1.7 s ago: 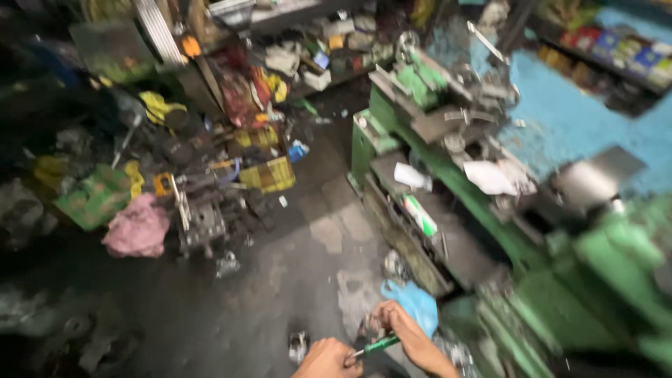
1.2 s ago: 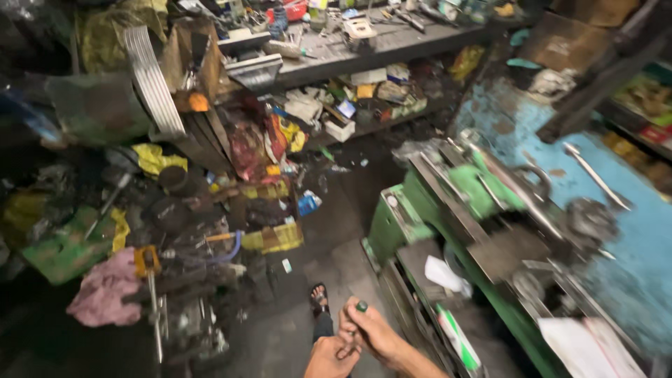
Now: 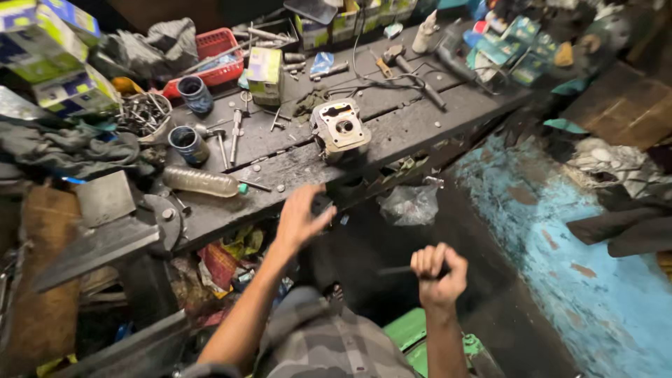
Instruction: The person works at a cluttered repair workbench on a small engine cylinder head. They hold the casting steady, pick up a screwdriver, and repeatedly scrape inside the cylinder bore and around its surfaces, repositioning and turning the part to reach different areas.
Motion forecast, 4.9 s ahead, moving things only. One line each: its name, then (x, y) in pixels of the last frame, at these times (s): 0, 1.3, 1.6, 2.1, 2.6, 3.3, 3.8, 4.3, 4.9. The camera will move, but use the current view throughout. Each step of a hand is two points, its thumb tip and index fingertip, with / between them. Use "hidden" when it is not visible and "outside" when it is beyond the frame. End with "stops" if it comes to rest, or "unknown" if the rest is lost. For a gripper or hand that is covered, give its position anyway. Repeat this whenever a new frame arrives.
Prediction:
green-handled screwdriver: (418, 270) (396, 94) (402, 117) (390, 134) (390, 101) (388, 112) (384, 124) (364, 134) (400, 99)
small metal engine cylinder head: (340, 130) (369, 112) (369, 118) (369, 115) (375, 110) (366, 121) (367, 122) (367, 122) (373, 119)
left hand: (344, 204)/(328, 173) (363, 96)/(360, 95) (353, 107)/(350, 109) (361, 105)/(344, 106) (363, 99)/(352, 104) (360, 112)/(346, 120) (359, 113)/(345, 121) (361, 112)/(346, 121) (376, 109)/(358, 111)
right hand: (453, 245)/(439, 269) (425, 84)/(416, 106) (431, 109)/(423, 127) (383, 154)/(394, 153) (401, 94)/(398, 111) (405, 109)/(407, 128) (371, 135)/(380, 143) (337, 151)/(352, 150) (415, 105)/(423, 123)

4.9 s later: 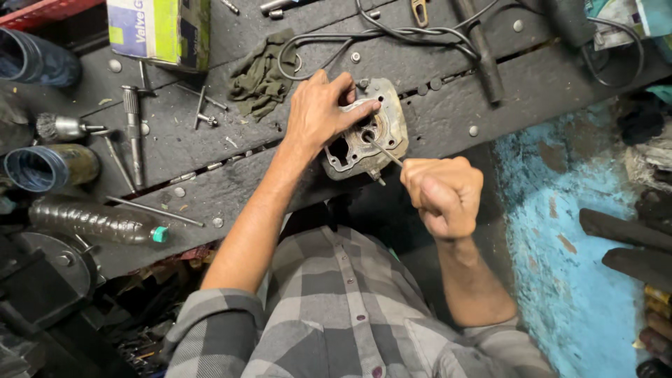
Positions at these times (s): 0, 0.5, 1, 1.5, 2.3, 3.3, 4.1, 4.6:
green-handled screwdriver: (405, 167) (432, 154) (457, 123) (432, 128) (421, 124) (463, 135) (454, 121) (556, 92)
small metal engine cylinder head: (364, 129) (365, 130) (364, 129) (364, 129) (368, 129) (370, 124) (370, 122) (362, 93)
left hand: (373, 107)/(343, 101) (375, 100)/(351, 95) (376, 101)/(350, 96) (376, 103)/(350, 98) (382, 102)/(357, 98) (385, 98)/(360, 96) (385, 94)/(361, 89) (426, 88)/(387, 47)
right hand: (421, 212)/(427, 231) (484, 178)/(486, 193) (529, 104)/(505, 126) (516, 73)/(489, 95) (516, 54)/(473, 82) (567, 90)/(533, 126) (546, 93)/(514, 132) (616, 92)/(588, 120)

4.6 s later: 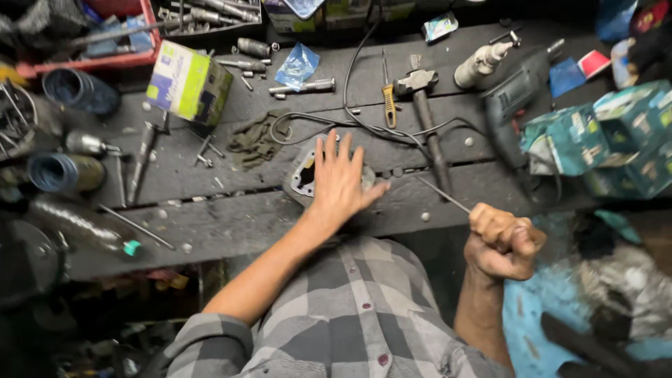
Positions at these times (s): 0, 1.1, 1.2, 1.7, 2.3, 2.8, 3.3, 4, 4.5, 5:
green-handled screwdriver: (471, 212) (367, 218) (362, 228) (284, 234) (286, 221) (263, 219) (310, 199) (297, 182) (339, 204) (295, 193)
small metal engine cylinder head: (331, 175) (296, 210) (297, 208) (296, 210) (299, 207) (293, 200) (299, 190) (292, 190) stops
left hand: (383, 183)/(357, 145) (324, 244)/(263, 222) (323, 247)/(254, 221) (308, 247)/(247, 221) (313, 245)/(254, 220) (318, 231)/(249, 212) (328, 211)/(247, 194) (317, 208)/(238, 194) (324, 212)/(241, 193) (318, 209)/(244, 197)
right hand: (509, 225)/(496, 240) (428, 225)/(422, 218) (429, 247)/(414, 240) (324, 265)/(328, 256) (321, 217)/(330, 226) (317, 233)/(329, 229) (365, 192)/(360, 205) (381, 166)/(373, 187) (371, 209)/(380, 214) (339, 217)/(365, 211)

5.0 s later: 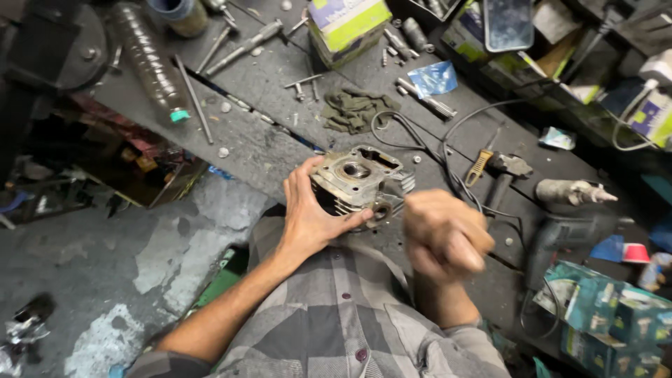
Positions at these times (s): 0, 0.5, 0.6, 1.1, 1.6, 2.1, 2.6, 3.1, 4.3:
green-handled screwdriver: (407, 201) (422, 223) (397, 202) (447, 228) (382, 195) (443, 226) (465, 243) (475, 262) (414, 255)
small metal engine cylinder head: (361, 183) (359, 185) (357, 184) (351, 183) (348, 185) (352, 184) (337, 195) (351, 215) (371, 222)
left hand: (369, 214)/(317, 156) (366, 214)/(315, 160) (364, 215)/(314, 160) (353, 208)/(306, 155) (352, 216)/(304, 154) (349, 210)/(310, 142) (342, 198)/(325, 121) (365, 206)/(357, 151) (378, 231)/(376, 159)
right hand: (446, 255)/(459, 262) (452, 262)/(457, 267) (467, 257)/(453, 256) (490, 277)/(463, 264) (430, 216)/(426, 226) (536, 272)/(492, 258) (543, 263)/(512, 272) (552, 310)/(509, 306) (446, 305)/(422, 302)

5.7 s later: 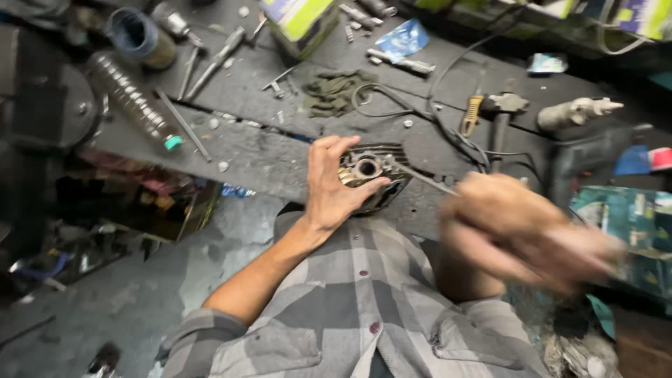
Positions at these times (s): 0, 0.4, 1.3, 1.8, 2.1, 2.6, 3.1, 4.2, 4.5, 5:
green-handled screwdriver: (458, 194) (474, 206) (468, 194) (446, 202) (468, 215) (416, 188) (427, 213) (403, 185) (411, 195) (410, 188)
left hand: (385, 182)/(353, 138) (381, 169)/(348, 125) (387, 192)/(363, 146) (373, 188)/(341, 139) (371, 191)/(338, 139) (370, 194)/(345, 139) (376, 187)/(340, 128) (377, 173)/(335, 120) (378, 171)/(340, 120) (375, 175)/(341, 124)
right hand: (561, 279)/(524, 239) (549, 260)/(531, 248) (576, 262)/(542, 244) (552, 262)/(514, 246) (571, 276)/(525, 255) (518, 254)/(477, 240) (502, 279)/(485, 271) (514, 278)/(480, 248) (517, 267)/(475, 245) (486, 230)/(449, 224)

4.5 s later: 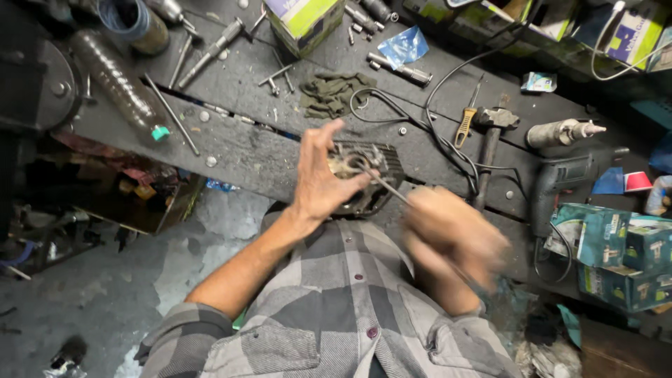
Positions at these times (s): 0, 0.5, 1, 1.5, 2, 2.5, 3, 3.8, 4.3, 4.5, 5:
green-handled screwdriver: (410, 204) (409, 196) (404, 201) (457, 208) (413, 165) (322, 96) (319, 106) (338, 107) (400, 105) (408, 107) (403, 109)
small metal engine cylinder head: (362, 177) (362, 179) (354, 173) (345, 165) (364, 189) stops
thick steel rod with splined end: (399, 68) (399, 68) (399, 68) (399, 68) (399, 68) (396, 73) (446, 101) (491, 97) (512, 76) hidden hidden
left hand: (374, 175)/(341, 122) (371, 179)/(341, 126) (360, 166)/(336, 120) (355, 141)/(335, 129) (376, 159)/(381, 130) (308, 97)/(326, 89) (306, 103)/(320, 105) (322, 103)/(352, 114) (395, 86)/(407, 130) (404, 85)/(407, 132) (402, 85)/(404, 134)
right hand: (511, 282)/(469, 257) (482, 244)/(445, 235) (484, 273)/(444, 252) (529, 226)/(492, 227) (449, 150)/(426, 140) (401, 85)/(409, 65) (448, 107)/(444, 113) (500, 101)/(484, 124) (527, 61)/(509, 79) (530, 60)/(511, 75) (531, 45)/(516, 60)

